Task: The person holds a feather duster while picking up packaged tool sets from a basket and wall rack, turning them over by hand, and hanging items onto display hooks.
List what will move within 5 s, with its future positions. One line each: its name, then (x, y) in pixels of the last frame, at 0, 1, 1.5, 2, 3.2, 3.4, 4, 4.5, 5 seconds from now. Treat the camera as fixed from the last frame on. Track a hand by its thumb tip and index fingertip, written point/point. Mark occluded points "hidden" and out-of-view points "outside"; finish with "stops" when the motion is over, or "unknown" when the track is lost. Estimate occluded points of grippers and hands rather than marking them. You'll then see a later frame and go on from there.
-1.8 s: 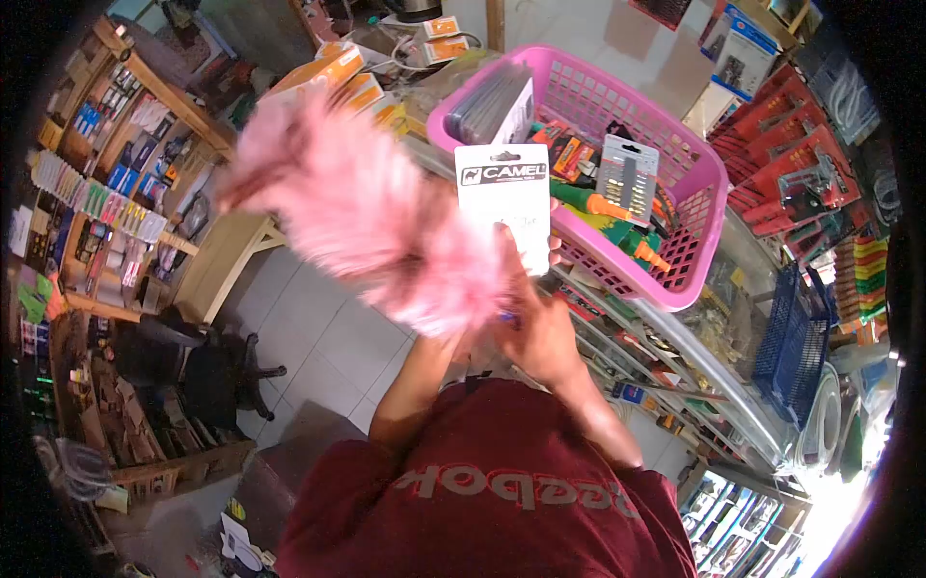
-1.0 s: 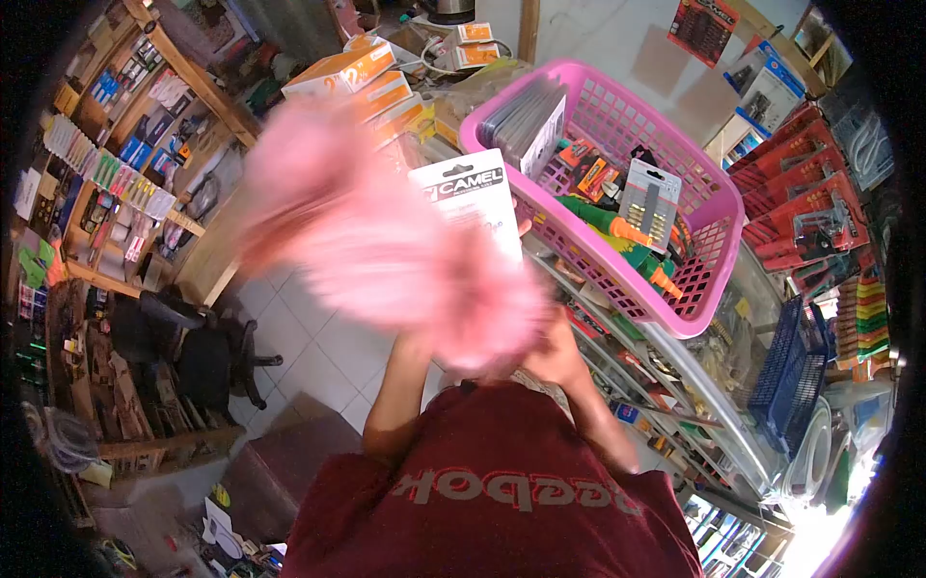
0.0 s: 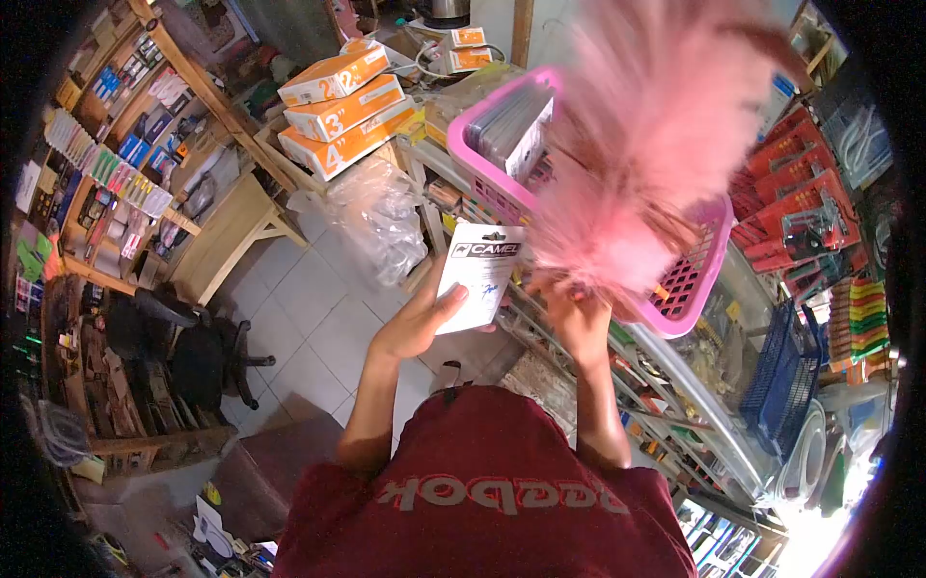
pink feather duster: (644, 152) (520, 161) (389, 217) (478, 200) (409, 321) (506, 220) (515, 232) (502, 258) (552, 224)
Camel tool pack with orange front and white back: (476, 277) (427, 300) (429, 223) (393, 225) (406, 270) (441, 275) (446, 295) (428, 286) (399, 308)
left hand: (465, 282)/(477, 247) (398, 272)/(457, 288) (404, 268)/(421, 214) (388, 249)/(375, 187) (434, 318)/(391, 271) (468, 303)/(428, 249) (473, 334)/(425, 262) (412, 319)/(424, 257) (354, 337)/(401, 246)
right hand: (550, 285)/(547, 286) (463, 279)/(471, 268) (473, 313)/(472, 298) (471, 315)/(471, 295) (527, 344)/(520, 338) (552, 329)/(548, 318) (549, 344)/(545, 331) (534, 358)/(533, 337) (531, 343)/(530, 344)

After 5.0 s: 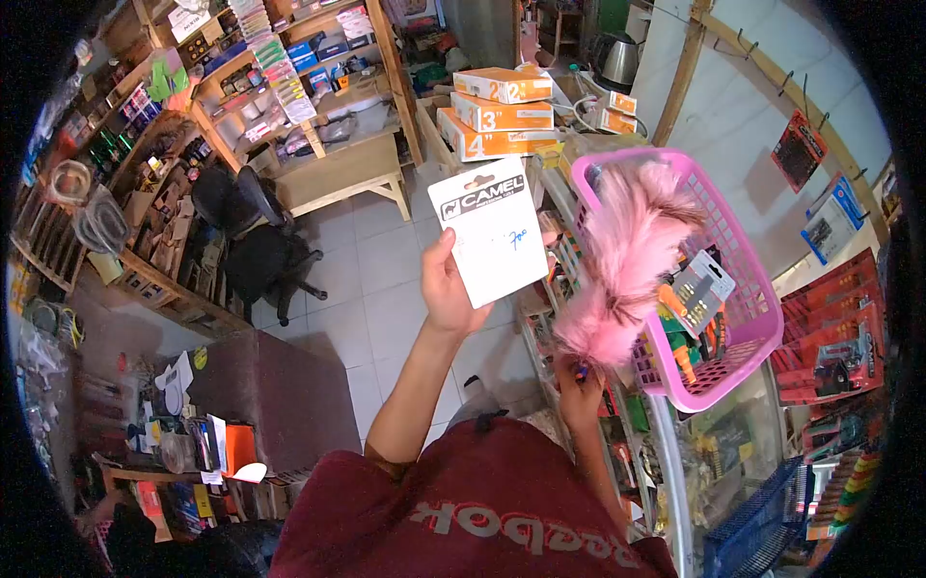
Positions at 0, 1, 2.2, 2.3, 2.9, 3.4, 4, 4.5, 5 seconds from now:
pink feather duster: (625, 267) (553, 283) (575, 274) (615, 279) (677, 307) (629, 325) (647, 319) (618, 352) (636, 302)
Camel tool pack with orange front and white back: (489, 231) (512, 197) (536, 219) (562, 214) (601, 191) (622, 172) (619, 181) (656, 225) (623, 236)
left hand: (448, 228)/(511, 195) (495, 167)/(562, 193) (516, 189)/(561, 206) (550, 194)/(582, 197) (563, 159)/(617, 158) (592, 172)/(639, 143) (591, 193)/(614, 159) (621, 254)/(665, 214) (622, 232)/(650, 236)
right hand: (562, 359)/(561, 360) (518, 368)/(522, 358) (537, 352)/(533, 349) (554, 352)/(553, 347) (584, 357)/(587, 353) (550, 373)/(554, 365) (560, 365)/(570, 353) (533, 395)/(539, 380) (576, 379)/(588, 373)

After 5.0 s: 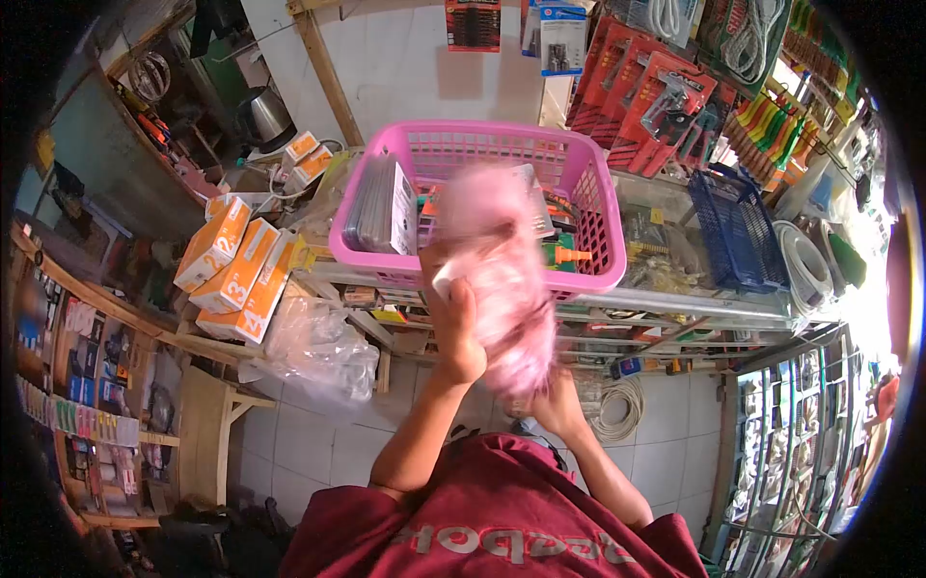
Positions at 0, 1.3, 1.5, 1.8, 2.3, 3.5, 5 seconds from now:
pink feather duster: (495, 277) (504, 236) (479, 288) (492, 262) (541, 196) (440, 336) (446, 381)
Camel tool pack with orange front and white back: (451, 277) (437, 314) (455, 336) (463, 361) (429, 414) (427, 436) (398, 451)
left hand: (451, 281)/(463, 244) (450, 330)/(436, 297) (479, 342)/(457, 308) (489, 360)/(464, 323) (465, 406)/(421, 371) (453, 430)/(452, 406) (419, 440)/(418, 408)
right hand: (534, 370)/(534, 357) (554, 355)/(547, 343) (564, 366)/(554, 352) (571, 362)/(555, 336) (565, 344)/(548, 357) (547, 392)/(536, 386) (542, 418)/(510, 394)

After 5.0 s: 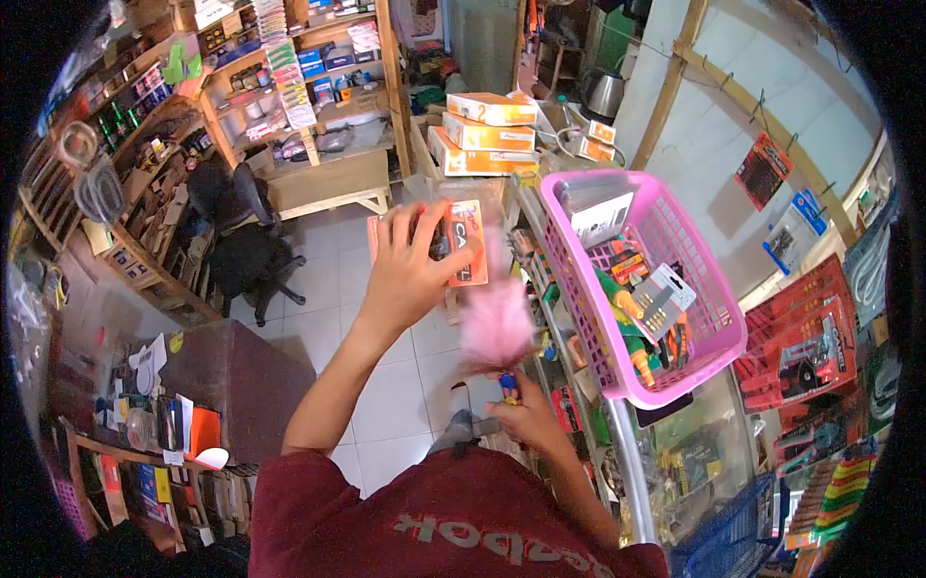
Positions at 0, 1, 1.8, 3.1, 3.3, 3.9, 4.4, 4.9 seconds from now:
pink feather duster: (492, 306) (615, 265) (563, 252) (593, 285) (612, 286) (472, 257) (438, 276) (531, 261)
Camel tool pack with orange front and white back: (431, 246) (507, 237) (500, 194) (545, 215) (517, 222) (386, 225) (372, 256) (406, 264)
left hand: (443, 266)/(472, 242) (516, 269)/(544, 248) (510, 229)/(532, 216) (538, 247)/(568, 223) (515, 253)/(537, 217) (367, 222)/(391, 192) (378, 247)/(378, 223) (397, 247)/(413, 235)
right hand: (489, 404)/(501, 372) (526, 389)/(537, 384) (491, 365)/(495, 371) (530, 367)/(530, 368) (526, 368)/(531, 367) (463, 362)/(467, 349) (460, 358)/(463, 355) (476, 356)/(482, 344)

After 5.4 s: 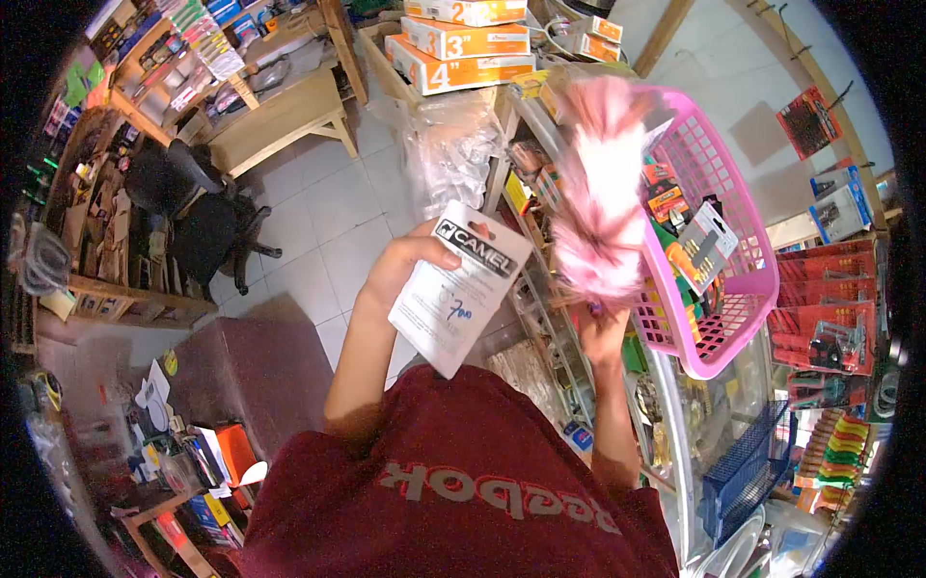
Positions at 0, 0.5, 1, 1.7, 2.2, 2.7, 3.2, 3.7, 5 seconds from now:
pink feather duster: (602, 195) (649, 239) (498, 340) (567, 289) (632, 268) (491, 265) (412, 208) (434, 219) (488, 228)
Camel tool pack with orange front and white back: (459, 289) (527, 280) (563, 221) (587, 199) (573, 208) (509, 178) hidden hidden (439, 227)
left hand: (445, 258)/(488, 229) (518, 254)/(560, 229) (554, 209)/(586, 205) (568, 166)/(629, 179) (526, 162)/(601, 155) (461, 204)/(506, 199) (409, 164)/(448, 165) (399, 156)/(443, 158) (435, 201)/(462, 191)
right hand: (582, 309)/(580, 301) (605, 330)/(612, 320) (580, 364)/(584, 358) (561, 366)/(576, 345) (589, 334)/(590, 325) (534, 332)/(561, 292) (467, 313)/(462, 292) (516, 294)/(507, 285) (530, 338)/(531, 327)

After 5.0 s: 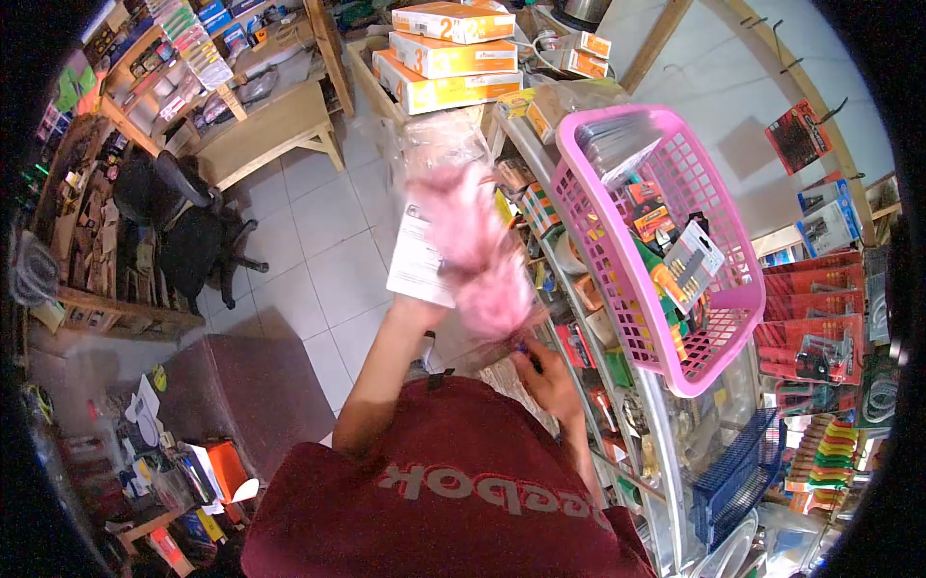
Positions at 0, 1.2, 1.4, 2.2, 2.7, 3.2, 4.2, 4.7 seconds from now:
pink feather duster: (475, 253) (511, 263) (558, 238) (459, 263) (383, 273) (362, 214) (487, 214) (535, 309)
Camel tool pack with orange front and white back: (425, 254) (471, 275) (478, 266) (413, 321) (355, 328) (332, 269) (422, 192) (516, 210)
left hand: (421, 229)/(449, 217) (498, 258)/(522, 240) (490, 244)/(522, 247) (421, 298)/(426, 272) (344, 301)/(348, 268) (322, 240)/(323, 211) (388, 154)/(426, 146) (470, 175)/(541, 176)
right hand: (516, 361)/(518, 350) (544, 357)/(549, 344) (565, 337)/(573, 329) (556, 313)/(561, 291) (505, 302)/(497, 277) (458, 272)/(460, 255) (512, 335)/(523, 324) (572, 410)/(580, 400)

